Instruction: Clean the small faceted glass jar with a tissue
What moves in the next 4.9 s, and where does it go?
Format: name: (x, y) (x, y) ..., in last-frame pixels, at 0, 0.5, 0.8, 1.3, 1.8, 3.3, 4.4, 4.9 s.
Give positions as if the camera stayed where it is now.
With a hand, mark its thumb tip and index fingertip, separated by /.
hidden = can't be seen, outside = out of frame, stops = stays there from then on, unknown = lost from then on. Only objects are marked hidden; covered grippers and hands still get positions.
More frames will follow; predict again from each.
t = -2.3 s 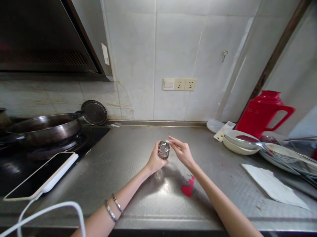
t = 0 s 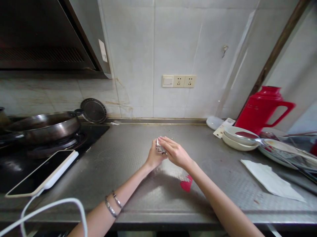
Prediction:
small folded white tissue: (158, 143) (158, 146) (163, 140) (163, 140) (163, 141) (166, 137) (166, 135) (164, 137)
right hand: (167, 147)/(156, 142) (167, 150)/(156, 145) (170, 145)/(161, 141) (171, 146)/(162, 142) (170, 147)/(161, 143) (167, 144)/(164, 135) (169, 137)/(164, 136) (170, 141)/(165, 139)

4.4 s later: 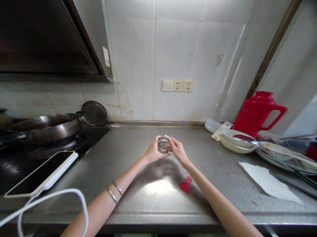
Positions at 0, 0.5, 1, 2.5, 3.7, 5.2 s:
small folded white tissue: (166, 137) (164, 139) (164, 140) (160, 144) (164, 140) (161, 143)
right hand: (169, 139)/(164, 138) (170, 142)/(164, 140) (170, 143)/(165, 141) (167, 145)/(161, 144) (170, 143)/(164, 140) (168, 147)/(160, 144)

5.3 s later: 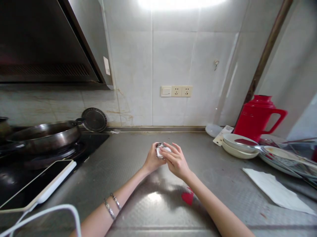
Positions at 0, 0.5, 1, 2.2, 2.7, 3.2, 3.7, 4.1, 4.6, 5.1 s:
small folded white tissue: (160, 152) (160, 151) (161, 149) (164, 147) (162, 149) (164, 148) (163, 149) (163, 149) (163, 149) (165, 147)
right hand: (167, 155)/(159, 152) (166, 154)/(159, 151) (167, 152)/(160, 149) (169, 151)/(162, 148) (168, 153)/(161, 151) (170, 153)/(162, 149) (170, 154)/(162, 149) stops

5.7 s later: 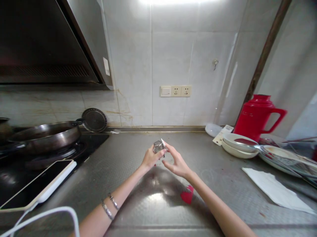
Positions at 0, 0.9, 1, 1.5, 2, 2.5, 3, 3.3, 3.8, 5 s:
small faceted glass jar: (158, 147) (162, 151) (162, 151) (162, 154) (162, 154) (161, 154) (163, 158) (162, 157) (161, 154) (163, 154)
small folded white tissue: (163, 142) (165, 141) (164, 142) (166, 146) (165, 147) (165, 148) (161, 149) (160, 150) (161, 152) (164, 148)
left hand: (165, 150)/(163, 148) (169, 163)/(163, 143) (167, 162)/(162, 144) (165, 166)/(163, 147) (165, 167)/(163, 147) (166, 166)/(162, 147) (163, 166)/(164, 149) (163, 165)/(163, 147) (168, 163)/(163, 147) (170, 164)/(166, 152)
right hand: (164, 160)/(163, 143) (164, 154)/(164, 142) (164, 153)/(164, 143) (169, 148)/(166, 149) (169, 150)/(165, 152) (169, 151)/(165, 152) (166, 154)/(160, 152) (166, 155)/(160, 154) (166, 155)/(160, 154) (170, 152)/(164, 149)

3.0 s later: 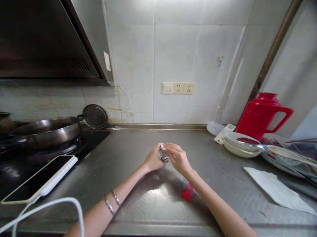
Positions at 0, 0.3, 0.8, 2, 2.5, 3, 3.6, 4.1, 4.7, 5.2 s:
small faceted glass jar: (163, 155) (162, 154) (162, 151) (164, 152) (165, 153) (162, 151) (162, 151) (162, 148) (162, 148) (164, 151)
left hand: (164, 163)/(165, 146) (163, 163)/(164, 144) (169, 161)/(164, 145) (171, 162)/(167, 149) (171, 163)/(167, 150) (170, 159)/(164, 148) (170, 159)/(164, 150) (169, 156)/(165, 147) stops
right hand: (167, 151)/(162, 149) (167, 152)/(161, 151) (168, 153)/(161, 151) (171, 149)/(165, 147) (172, 149)/(167, 146) (172, 154)/(162, 150) (170, 156)/(160, 152) (171, 150)/(165, 146) (171, 152)/(165, 148) (171, 148)/(167, 145)

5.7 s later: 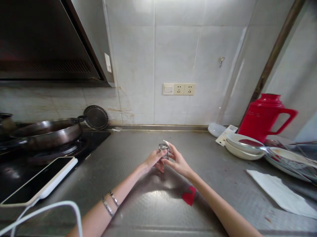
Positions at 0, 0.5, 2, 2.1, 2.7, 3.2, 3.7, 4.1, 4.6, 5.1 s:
small folded white tissue: (166, 142) (168, 144) (162, 150) (166, 149) (162, 152) (166, 147) (160, 152) (165, 146) (163, 151) (160, 151)
left hand: (167, 151)/(169, 154) (173, 163)/(165, 145) (171, 164)/(164, 147) (171, 165)/(165, 147) (174, 164)/(166, 149) (171, 166)/(166, 148) (173, 162)/(166, 151) (171, 165)/(166, 148) (170, 159)/(162, 149) (170, 160)/(165, 150)
right hand: (163, 160)/(165, 142) (164, 158)/(165, 143) (167, 155)/(161, 151) (170, 151)/(164, 149) (166, 159)/(160, 154) (171, 149)/(166, 146) (166, 156)/(158, 153) (170, 150)/(166, 147) (169, 154)/(162, 151) (165, 158)/(159, 155)

